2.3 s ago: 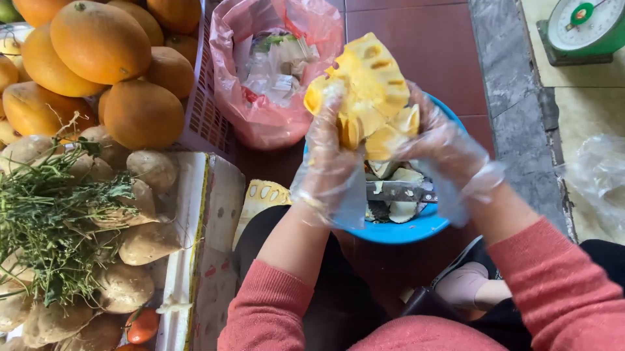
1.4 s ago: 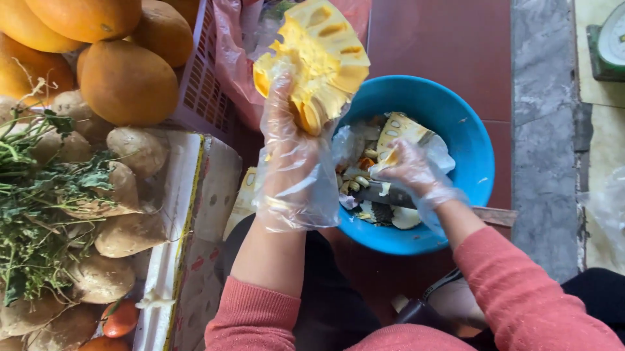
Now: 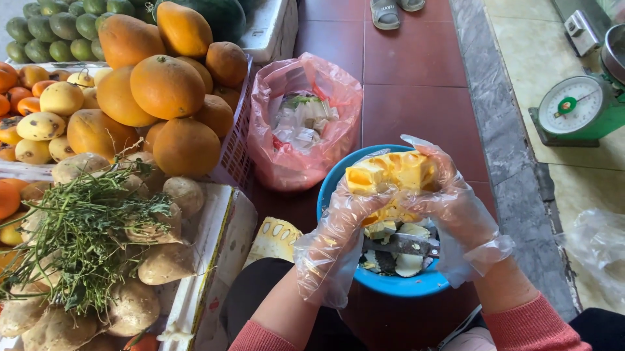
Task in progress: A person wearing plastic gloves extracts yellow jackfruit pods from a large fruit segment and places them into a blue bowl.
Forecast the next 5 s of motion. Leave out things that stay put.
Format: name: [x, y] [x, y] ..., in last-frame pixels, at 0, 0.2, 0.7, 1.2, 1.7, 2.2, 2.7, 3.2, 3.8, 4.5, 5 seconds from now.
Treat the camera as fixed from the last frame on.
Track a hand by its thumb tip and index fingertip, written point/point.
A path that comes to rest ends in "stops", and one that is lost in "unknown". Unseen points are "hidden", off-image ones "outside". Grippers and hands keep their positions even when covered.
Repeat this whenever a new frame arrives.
large yellow jackfruit segment: [389, 177] [390, 179] [393, 192] [353, 178] [324, 159] [322, 155] [344, 164] [380, 188] [392, 204] [427, 219] [439, 219]
small yellow jackfruit chunk: hidden hidden hidden [428, 184] [375, 225] [366, 221] stops
single yellow jackfruit pod: hidden hidden hidden hidden hidden hidden hidden hidden [426, 185] [467, 197] [592, 208]
left hand: [396, 197]/[377, 165] [391, 196]/[378, 167] [373, 186]/[377, 171] [341, 165]/[362, 152] [309, 158]/[327, 151] [306, 153]/[327, 143] [330, 170]/[361, 146] [376, 200]/[387, 167] [390, 206]/[402, 187] [418, 208]/[435, 203] [430, 207]/[454, 209]
right hand: [398, 206]/[414, 134] [404, 209]/[418, 140] [426, 212]/[432, 147] [437, 177]/[428, 144] [360, 224]/[378, 203] [356, 220]/[376, 195] [473, 209]/[455, 133] [440, 196]/[440, 152] [435, 187]/[433, 170] [472, 206]/[484, 190] [623, 213]/[606, 195]

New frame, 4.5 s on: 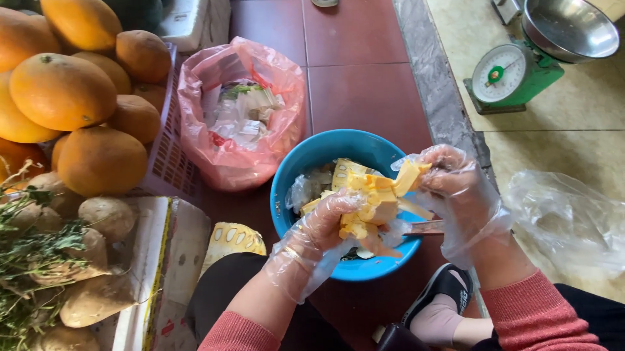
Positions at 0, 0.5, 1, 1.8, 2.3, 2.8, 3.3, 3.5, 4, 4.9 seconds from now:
large yellow jackfruit segment: [371, 207] [383, 204] [417, 198] [435, 193] [432, 195] [411, 184] [358, 182] [335, 180] [321, 181] [297, 168]
single yellow jackfruit pod: [408, 177] [519, 173] [600, 208] [587, 217] [560, 241] [560, 241] [560, 241] [560, 241] hidden hidden
left hand: [359, 198]/[377, 189] [372, 193]/[397, 192] [412, 185]/[421, 180] [432, 186]/[462, 172] [440, 203]/[442, 178] [406, 177]/[417, 161] [324, 164]/[365, 156] [298, 168]/[332, 157] [295, 173]/[315, 151] [306, 164]/[276, 150]
right hand: [412, 187]/[422, 170] [543, 175]/[529, 159] [600, 217]/[604, 209] [589, 209]/[595, 204] [620, 196]/[624, 191] [502, 178]/[518, 143] [409, 176]/[405, 161] [406, 170]/[396, 156] [357, 171]/[358, 151] [299, 192]/[322, 157]

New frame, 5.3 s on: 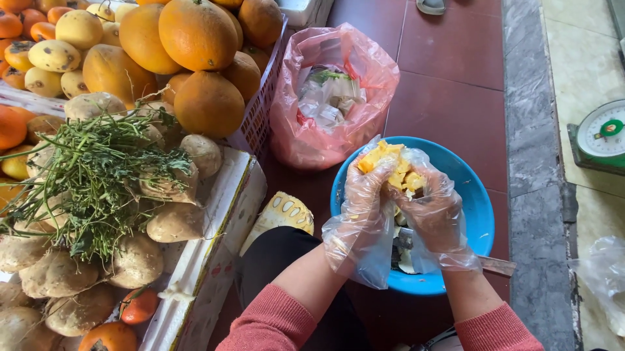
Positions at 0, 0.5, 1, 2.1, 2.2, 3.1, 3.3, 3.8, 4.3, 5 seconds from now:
large yellow jackfruit segment: [389, 166] [395, 166] [370, 149] [371, 151] [361, 149] [417, 153] [425, 156] [425, 167] [419, 167] [413, 171]
left hand: [398, 157]/[371, 144] [410, 160]/[380, 142] [350, 137]/[365, 130] [348, 136]/[365, 126] [338, 135]/[363, 122] [387, 134]/[420, 125] [399, 137]/[428, 132] [398, 146]/[420, 149] [390, 148]/[411, 153] [392, 150]/[406, 156]
right hand: [388, 187]/[416, 169] [410, 181]/[420, 172] [396, 219]/[402, 216] [477, 220]/[466, 149] [507, 206]/[506, 157] [452, 196]/[506, 143] [453, 201]/[460, 182] [421, 199]/[430, 176] [433, 203]/[419, 195] [426, 202]/[429, 184]

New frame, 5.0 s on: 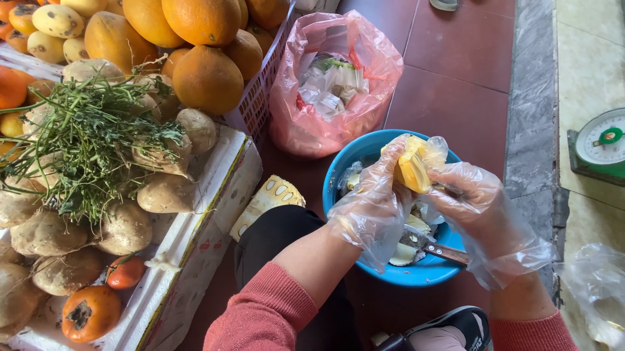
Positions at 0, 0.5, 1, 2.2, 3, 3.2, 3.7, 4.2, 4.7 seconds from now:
left hand: [394, 140]/[407, 149] [393, 139]/[406, 144] [407, 138]/[401, 150] [411, 144]/[414, 143] [413, 142]/[416, 148] [391, 143]/[412, 143] [397, 144]/[412, 145] [398, 146]/[423, 146] [397, 140]/[422, 136]
right hand: [423, 195]/[428, 178] [420, 194]/[427, 175] [419, 196]/[426, 178] [442, 199]/[436, 187] [473, 174]/[466, 170] [474, 183]/[476, 179] [434, 190]/[440, 170] [454, 180]/[448, 193] [491, 184]/[492, 183]

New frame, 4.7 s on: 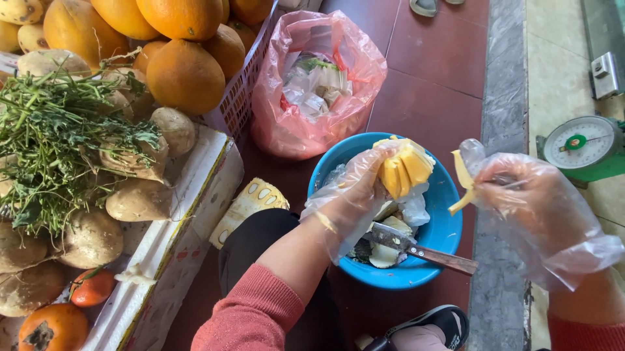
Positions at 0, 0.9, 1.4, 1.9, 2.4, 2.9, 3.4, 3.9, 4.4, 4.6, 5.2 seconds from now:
large yellow jackfruit segment: [404, 167] [416, 170] [417, 180] [413, 181] [410, 183] [409, 185] [410, 185] [391, 161] [404, 166] [412, 171] [424, 164]
left hand: [388, 148]/[410, 144] [401, 155]/[416, 143] [402, 159]/[424, 159] [400, 156]/[422, 159] [405, 160]/[424, 168] [404, 158]/[425, 173] [414, 162]/[419, 161] [382, 146]/[386, 136] [398, 149]/[411, 157] [407, 152]/[415, 142] [422, 174]/[417, 137]
right hand: [476, 192]/[476, 190] [440, 199]/[448, 169] [439, 201]/[446, 182] [443, 199]/[443, 184] [450, 200]/[452, 190] [440, 191]/[438, 188] [442, 194]/[448, 204] [512, 202]/[515, 192] [430, 207]/[435, 196] [433, 190]/[440, 179] [433, 183]/[439, 179]

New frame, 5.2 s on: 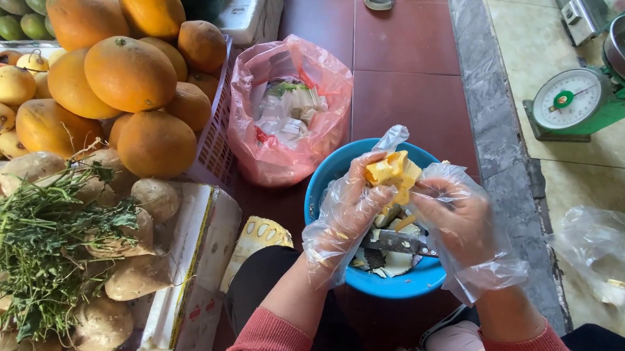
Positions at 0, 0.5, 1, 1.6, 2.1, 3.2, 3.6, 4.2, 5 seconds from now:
large yellow jackfruit segment: [394, 175] [396, 179] [399, 180] [389, 192] [352, 180] [376, 195] [391, 193] [357, 178] [387, 194]
left hand: [391, 189]/[379, 150] [398, 199]/[384, 159] [404, 205]/[387, 160] [377, 185]/[387, 164] [329, 164]/[358, 161] [363, 172]/[382, 176] [391, 187]/[387, 163] [345, 172]/[351, 155] [386, 190]/[386, 172]
right hand: [407, 193]/[415, 185] [416, 195]/[418, 190] [412, 194]/[421, 188] [452, 208]/[455, 203] [396, 243]/[411, 243] [390, 208]/[398, 202] [410, 202]/[415, 204] [470, 230]/[472, 232] [407, 218]/[400, 214]

